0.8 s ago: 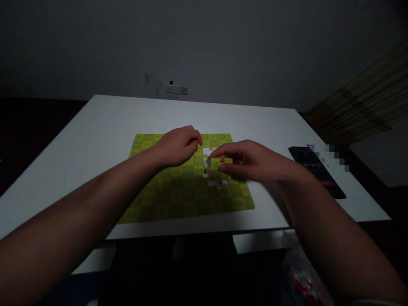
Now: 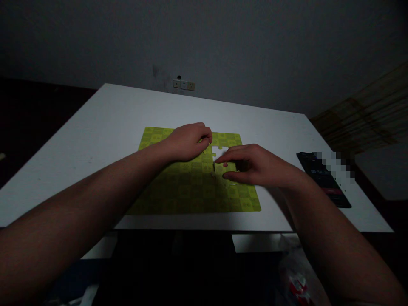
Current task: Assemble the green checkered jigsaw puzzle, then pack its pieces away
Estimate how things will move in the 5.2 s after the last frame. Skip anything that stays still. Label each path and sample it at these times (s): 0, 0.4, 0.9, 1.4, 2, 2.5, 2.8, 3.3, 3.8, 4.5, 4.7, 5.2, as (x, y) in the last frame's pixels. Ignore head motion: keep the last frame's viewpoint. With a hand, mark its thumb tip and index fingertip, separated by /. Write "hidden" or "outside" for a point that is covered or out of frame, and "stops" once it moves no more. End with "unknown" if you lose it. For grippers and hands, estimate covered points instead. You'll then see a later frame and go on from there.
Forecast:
green jigsaw piece: hidden hidden hidden (182, 116) (184, 118) (176, 115) (167, 108) stops
green jigsaw piece: (221, 171) (221, 172) (221, 173) (233, 174) (246, 130) (234, 125) (235, 126) (235, 130) (235, 128) (234, 128) (235, 129) (244, 135)
left hand: (208, 142)/(209, 145) (208, 142)/(210, 145) (208, 142)/(210, 145) (184, 109)/(187, 106) (179, 123)/(187, 114) (178, 115)/(176, 106) (166, 111)/(166, 100) (164, 112)/(168, 102) (168, 113)/(166, 107) (170, 115)/(167, 108) stops
right hand: (224, 178)/(213, 167) (223, 179)/(213, 169) (221, 187)/(219, 175) (224, 181)/(229, 171) (243, 129)/(244, 122) (239, 122)/(236, 125) (237, 122)/(235, 123) (237, 125)/(236, 127) (237, 123)/(234, 125) (237, 123)/(233, 125) (235, 125)/(234, 127) (241, 133)/(242, 131)

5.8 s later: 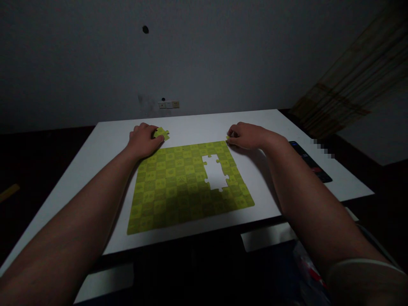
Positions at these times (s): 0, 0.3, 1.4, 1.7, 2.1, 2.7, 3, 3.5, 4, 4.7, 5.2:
green checkered jigsaw puzzle: (187, 182) (186, 181) (188, 177) (189, 166) (188, 167) (187, 166) (187, 166) (195, 172) (193, 175) stops
pair of green-backed jigsaw pieces with colorful fronts: hidden hidden hidden hidden hidden (227, 147) (227, 146) (225, 145) (221, 150) (217, 143) (217, 143)
left hand: (165, 139)/(159, 135) (165, 140)/(161, 134) (162, 137)/(159, 131) (161, 135)/(156, 131) (162, 136)/(157, 131) (163, 136)/(158, 132) (162, 138)/(159, 130) (212, 147)/(211, 133) (211, 148)/(207, 134) stops
right hand: (226, 143)/(228, 140) (228, 163)/(219, 139) (224, 160)/(215, 137) (218, 146)/(226, 144) (217, 151)/(226, 149) (215, 139)/(222, 138) (216, 140)/(222, 140) (224, 131)/(223, 139) (207, 145)/(217, 139) (214, 145)/(215, 130) (214, 145)/(218, 135)

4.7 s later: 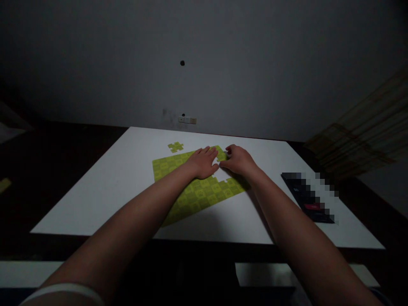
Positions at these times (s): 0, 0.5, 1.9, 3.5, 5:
green checkered jigsaw puzzle: (197, 184) (198, 184) (199, 184) (187, 194) (188, 193)
pair of green-backed jigsaw pieces with colorful fronts: (225, 162) (224, 162) (230, 147) (219, 166) (234, 175)
left hand: (218, 165)/(218, 152) (219, 165)/(217, 152) (218, 167)/(219, 152) (184, 152)/(181, 141) (172, 146)/(168, 140)
right hand: (221, 163)/(225, 150) (222, 163)/(226, 155) (231, 145)/(231, 145) (218, 158)/(222, 165) (222, 163)/(236, 171)

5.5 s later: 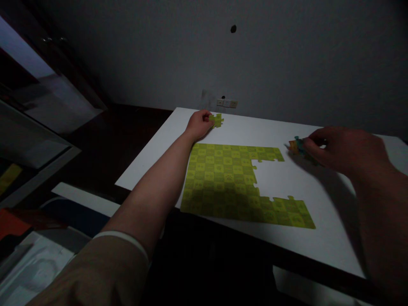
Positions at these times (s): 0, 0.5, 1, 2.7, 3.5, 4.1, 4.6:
pair of green-backed jigsaw pieces with colorful fronts: (297, 146) (301, 141) (300, 140) hidden (293, 139) (295, 139) (297, 137)
right hand: (302, 142)/(309, 145) (304, 142)/(309, 144) (302, 139)/(312, 137) unknown

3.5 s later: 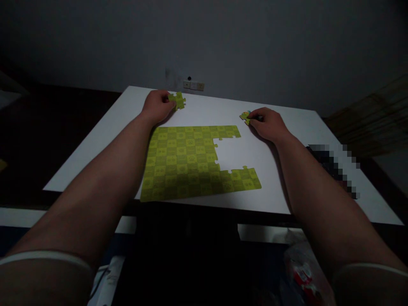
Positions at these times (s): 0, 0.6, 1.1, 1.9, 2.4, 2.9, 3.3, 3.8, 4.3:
green jigsaw piece: hidden hidden (258, 128) (238, 142) stops
right hand: (248, 122)/(246, 119) (258, 116)/(253, 115) (251, 136)/(256, 131) (236, 143)/(236, 138) (234, 141)/(236, 138) (235, 140)/(238, 141) (235, 151)/(230, 137) stops

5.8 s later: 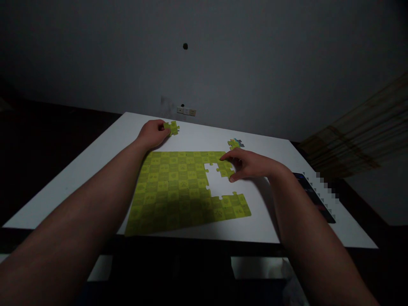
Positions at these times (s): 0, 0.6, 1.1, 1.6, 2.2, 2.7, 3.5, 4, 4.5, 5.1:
green checkered jigsaw puzzle: (187, 188) (187, 188) (187, 188) (187, 188) (192, 197) (193, 200) (191, 198) (190, 197) (188, 194) (178, 185)
green jigsaw piece: (172, 128) (172, 128) (172, 128) (172, 128) (213, 140) (214, 148) (226, 155) (228, 143) (224, 157) (217, 164)
green jigsaw piece: (225, 169) (226, 169) (225, 169) (226, 167) (226, 168) (230, 170) (253, 174) (255, 174) (255, 174) hidden
left hand: (170, 132)/(165, 133) (170, 132)/(165, 133) (170, 131)/(166, 133) (169, 132)/(166, 134) (211, 142)/(211, 142) (215, 146)/(219, 147) (225, 152)/(219, 153) (223, 150)/(222, 149) (209, 185)/(208, 167) (200, 172)/(201, 157)
right hand: (229, 181)/(220, 161) (224, 181)/(221, 162) (224, 179)/(223, 163) (222, 175)/(227, 164) (222, 174)/(224, 158) (223, 167)/(229, 157) (239, 169)/(248, 168) (227, 145)/(229, 141) (222, 157)/(219, 149) (217, 161)/(214, 156)

